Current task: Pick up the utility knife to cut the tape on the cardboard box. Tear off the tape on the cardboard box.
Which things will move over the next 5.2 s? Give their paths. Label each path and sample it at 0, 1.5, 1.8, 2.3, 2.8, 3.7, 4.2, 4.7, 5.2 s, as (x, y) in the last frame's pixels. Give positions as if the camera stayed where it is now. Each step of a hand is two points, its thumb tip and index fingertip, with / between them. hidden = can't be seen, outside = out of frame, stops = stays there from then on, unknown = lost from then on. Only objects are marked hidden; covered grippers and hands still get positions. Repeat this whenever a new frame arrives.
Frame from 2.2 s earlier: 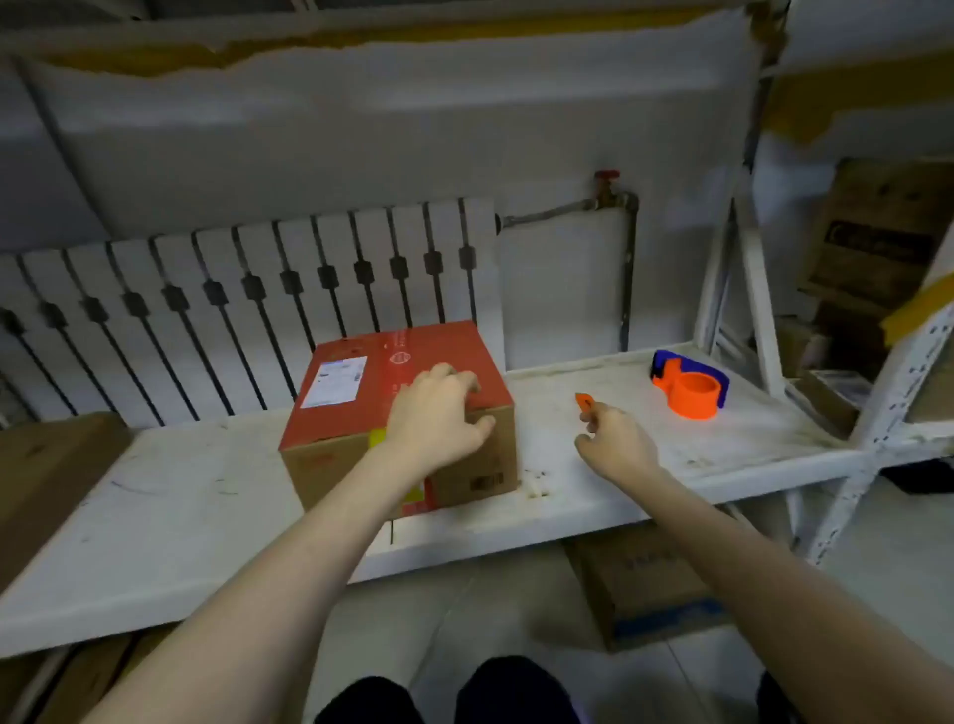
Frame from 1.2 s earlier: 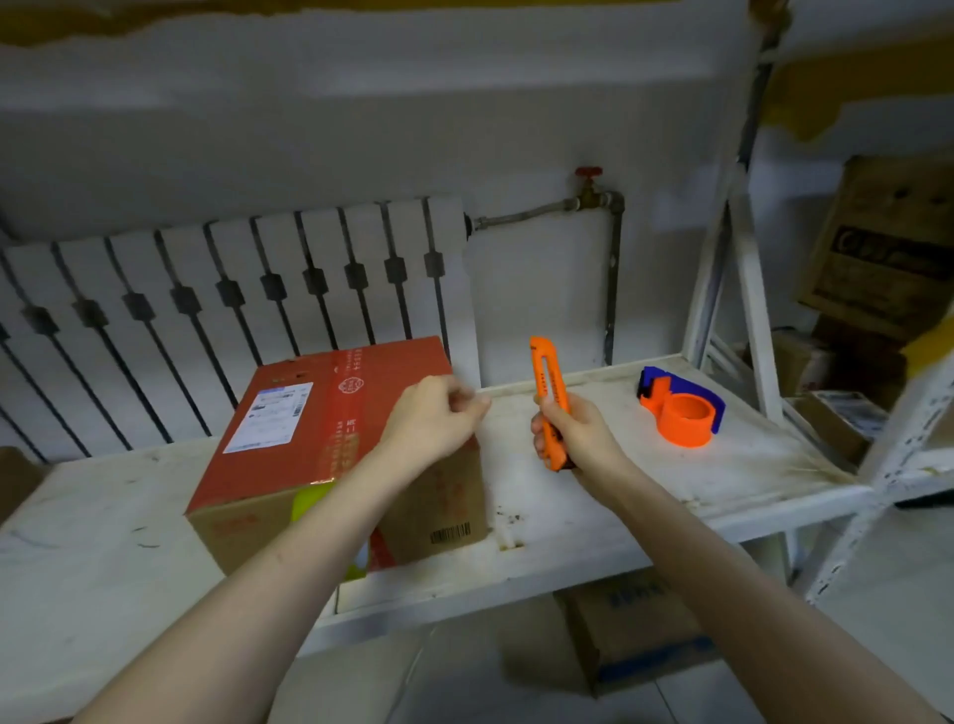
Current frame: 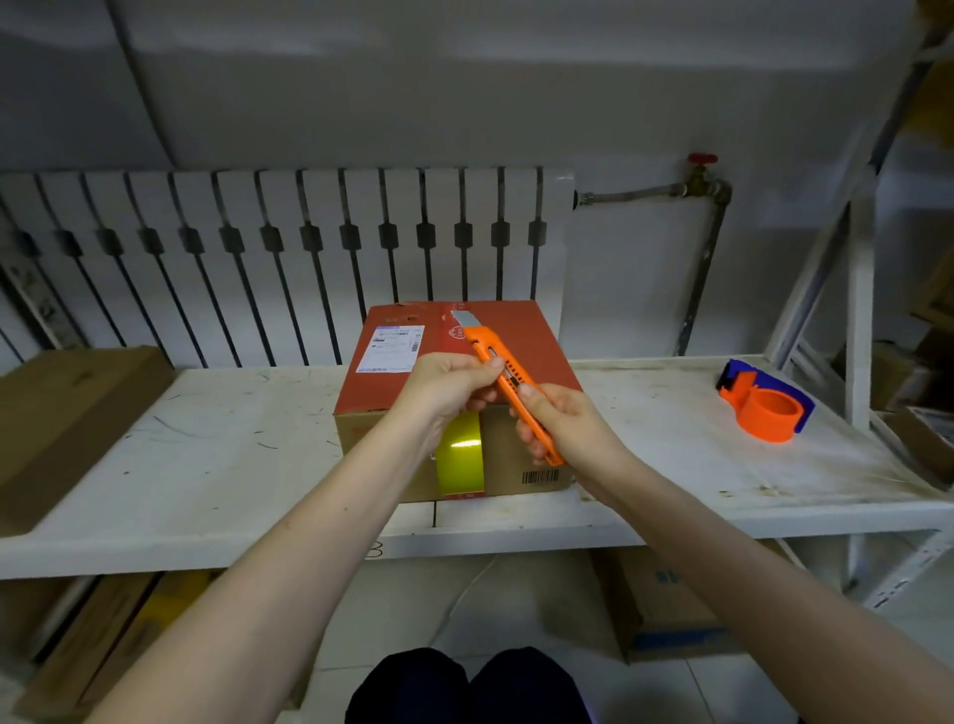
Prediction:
orange utility knife: (514, 391) (488, 372) (487, 371) (485, 372) (491, 364) (522, 423) (541, 374) (528, 365) (536, 368)
yellow tape roll: (459, 455) (458, 484) (461, 489) (462, 488) (455, 491) (453, 486) (441, 504) (423, 454) (403, 350)
left hand: (506, 363)/(509, 378) (468, 456)/(469, 489) (477, 454)/(472, 482) (475, 459)/(446, 460) (467, 455)/(456, 445) (465, 434)/(444, 437) (465, 452)/(442, 456) (450, 404)/(434, 399) (427, 357)/(420, 322)
right hand: (518, 382)/(508, 412) (467, 389)/(495, 357) (467, 387)/(494, 356) (468, 384)/(493, 359) (502, 366)/(514, 375) (510, 419)/(550, 420) (551, 374)/(559, 371) (535, 370)/(545, 356) (492, 348)/(473, 336)

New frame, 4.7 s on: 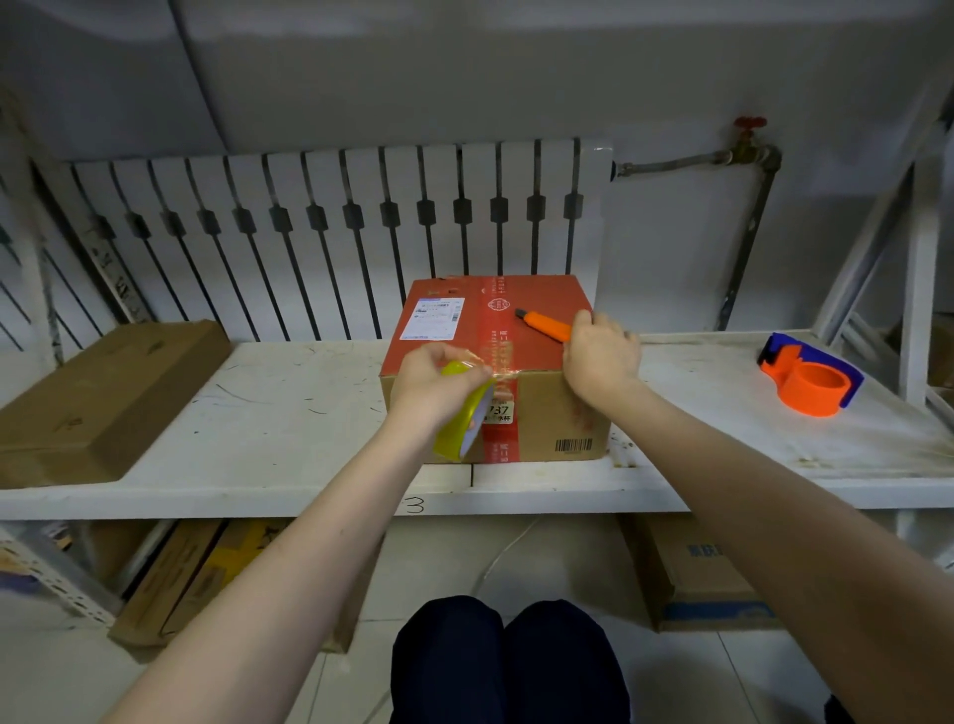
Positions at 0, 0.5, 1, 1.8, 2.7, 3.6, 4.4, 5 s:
yellow tape roll: (464, 412) (444, 316) (442, 318) (420, 331) stops
left hand: (489, 365)/(475, 361) (468, 322)/(461, 288) (460, 340)/(455, 276) (451, 377)/(488, 355) (496, 376)/(489, 363) (483, 385)/(479, 368) (474, 401)/(477, 369) (464, 377)/(483, 362)
right hand: (570, 337)/(581, 324) (529, 313)/(512, 302) (549, 369)/(526, 355) (503, 389)/(511, 389) (505, 388)/(506, 388) (498, 397)/(511, 368) (500, 387)/(508, 369) (499, 386)/(503, 364)

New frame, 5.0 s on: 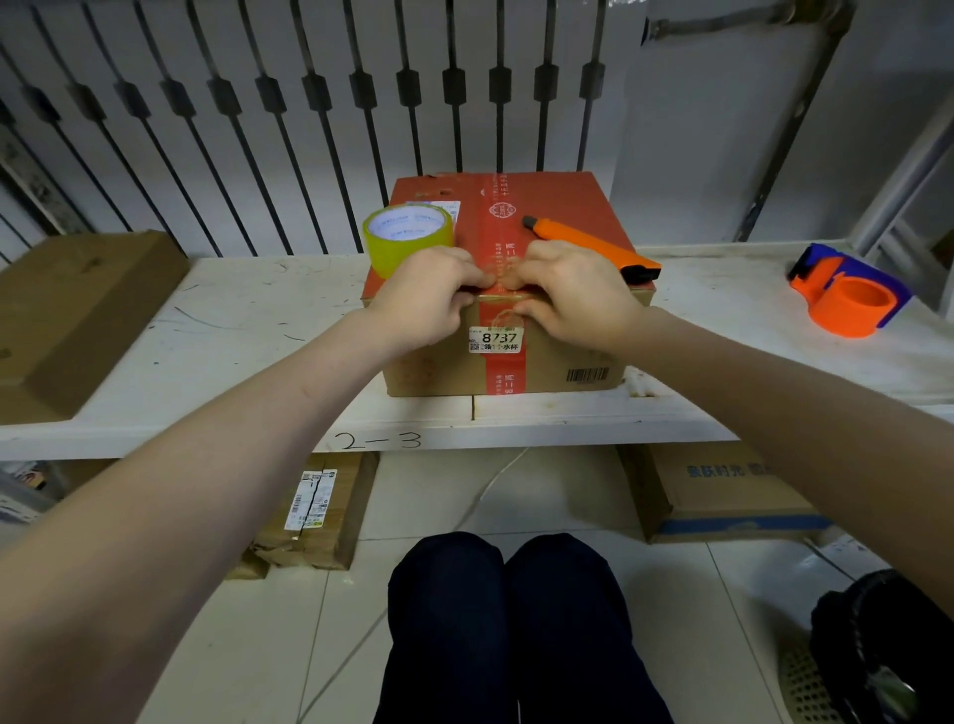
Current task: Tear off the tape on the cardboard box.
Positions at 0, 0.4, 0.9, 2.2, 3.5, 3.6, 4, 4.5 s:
left hand: (465, 297)/(486, 280) (443, 302)/(485, 275) (462, 308)/(486, 282) (485, 308)/(485, 280) (491, 312)/(486, 287) (487, 304)/(488, 285) (478, 295)/(490, 281) (481, 285)/(489, 289)
right hand: (507, 308)/(511, 281) (480, 305)/(510, 285) (488, 285)/(503, 280) (517, 315)/(525, 270) (499, 291)/(516, 280) (510, 300)/(514, 270) (508, 319)/(515, 274) (514, 295)/(505, 280)

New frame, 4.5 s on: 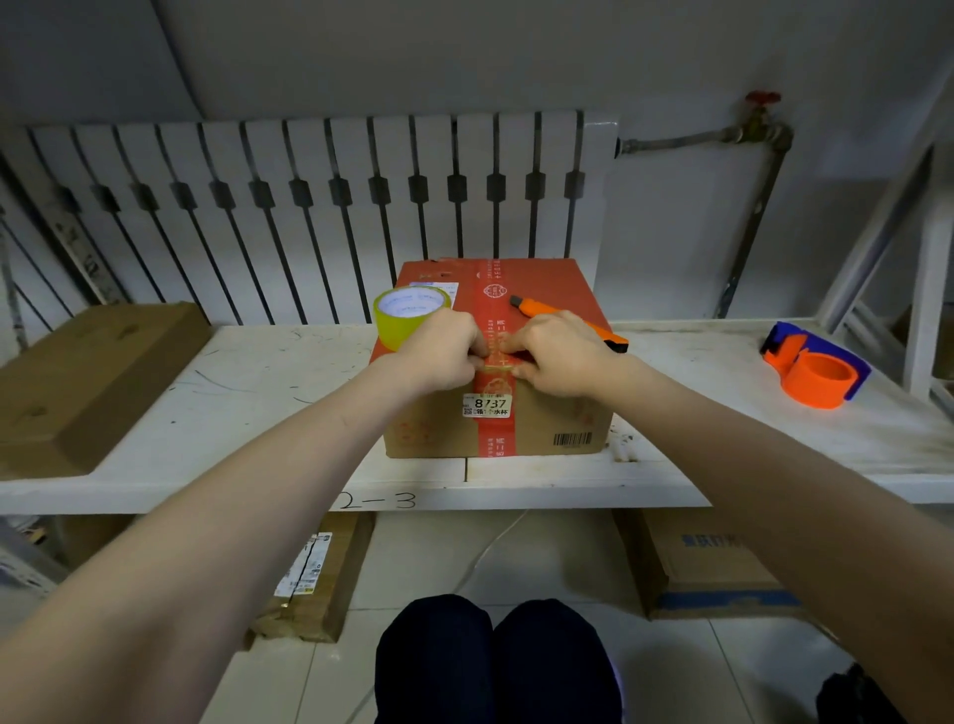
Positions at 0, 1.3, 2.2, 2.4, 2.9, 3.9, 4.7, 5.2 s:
yellow tape roll: (411, 316) (411, 316) (423, 315) (466, 307) (528, 300) (521, 316) (539, 382) (566, 426)
left hand: (473, 358)/(481, 362) (451, 370)/(480, 349) (426, 334)/(427, 313) (465, 325)/(457, 303) (523, 333)/(530, 321) (523, 355)/(525, 332) (553, 389)/(542, 387) (584, 424)/(567, 434)
right hand: (503, 367)/(495, 354) (476, 379)/(510, 353) (533, 348)/(502, 316) (536, 323)/(532, 285) (523, 307)/(554, 243) (588, 303)/(592, 267) (588, 352)/(576, 352) (614, 401)/(603, 400)

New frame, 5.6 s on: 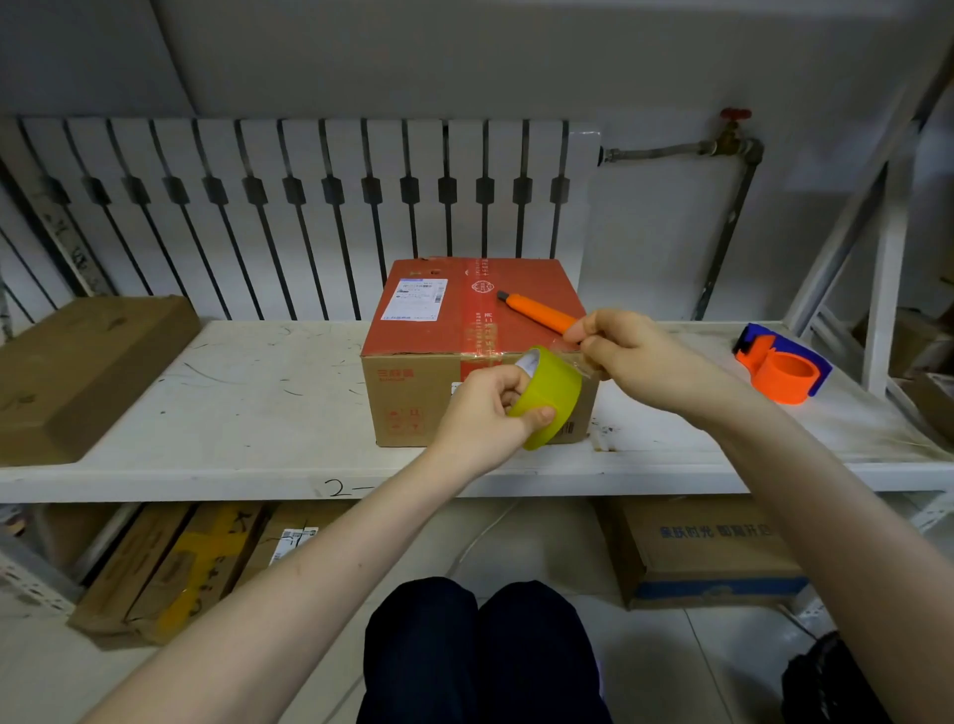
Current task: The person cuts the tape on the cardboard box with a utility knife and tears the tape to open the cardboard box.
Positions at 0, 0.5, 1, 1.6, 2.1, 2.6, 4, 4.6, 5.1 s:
yellow tape roll: (544, 397) (553, 404) (515, 444) (535, 432) (534, 433) (531, 414) (551, 399) (590, 394) (616, 384)
left hand: (560, 409)/(530, 413) (567, 413)/(547, 420) (535, 424)/(524, 427) (551, 408)/(552, 397) (546, 418)/(545, 404) (541, 404)/(518, 360) (551, 406)/(537, 337) (587, 411)/(581, 342) (607, 395)/(588, 338)
right hand: (578, 337)/(562, 344) (579, 350)/(569, 359) (570, 348)/(560, 355) (551, 361)/(545, 366) (566, 345)/(567, 321) (559, 370)/(552, 366) (580, 350)/(590, 334) (586, 354)/(592, 385) (634, 353)/(616, 388)

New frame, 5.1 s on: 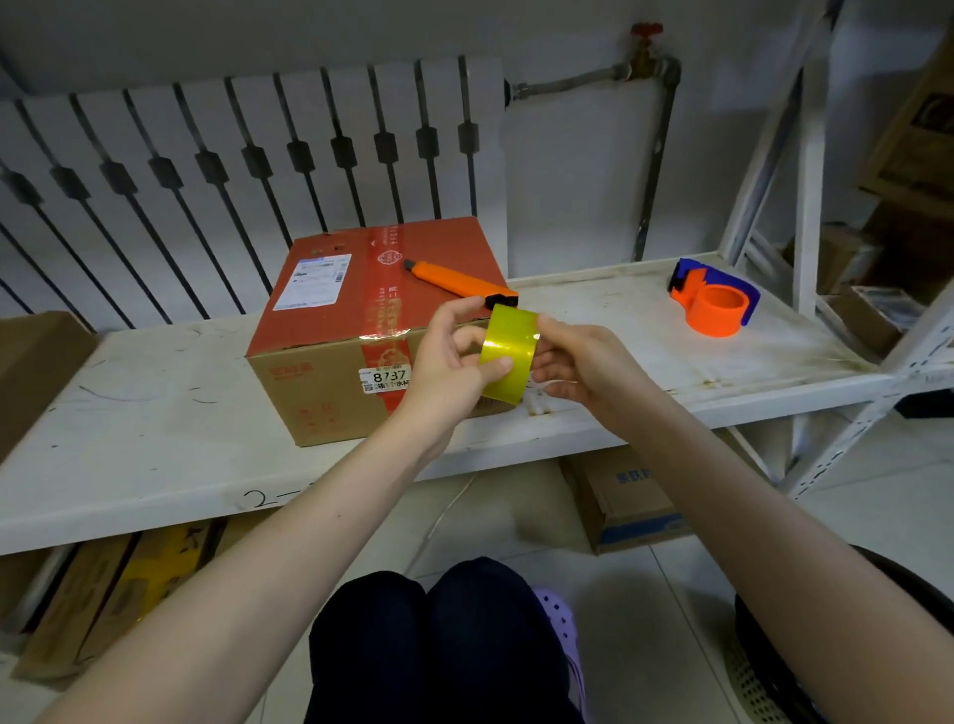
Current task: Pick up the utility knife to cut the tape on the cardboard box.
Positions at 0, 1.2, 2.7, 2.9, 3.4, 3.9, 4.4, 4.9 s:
orange utility knife: (462, 284) (483, 287) (426, 280) (422, 291) (419, 306) (426, 315) (424, 317) (417, 316)
yellow tape roll: (507, 354) (646, 311) (636, 324) stops
left hand: (512, 363)/(488, 303) (506, 253)/(514, 254) (383, 234)/(411, 258) (382, 244)/(405, 263) (381, 246)/(405, 270) (393, 254)/(415, 276) (395, 255)/(415, 278) (387, 255)/(402, 276)
right hand: (537, 313)/(522, 353) (635, 308)/(650, 319) (442, 271)/(410, 294) (421, 267)/(396, 316) (413, 293)/(390, 331) (419, 304)/(394, 334) (413, 313)/(390, 337) (409, 319)/(387, 344)

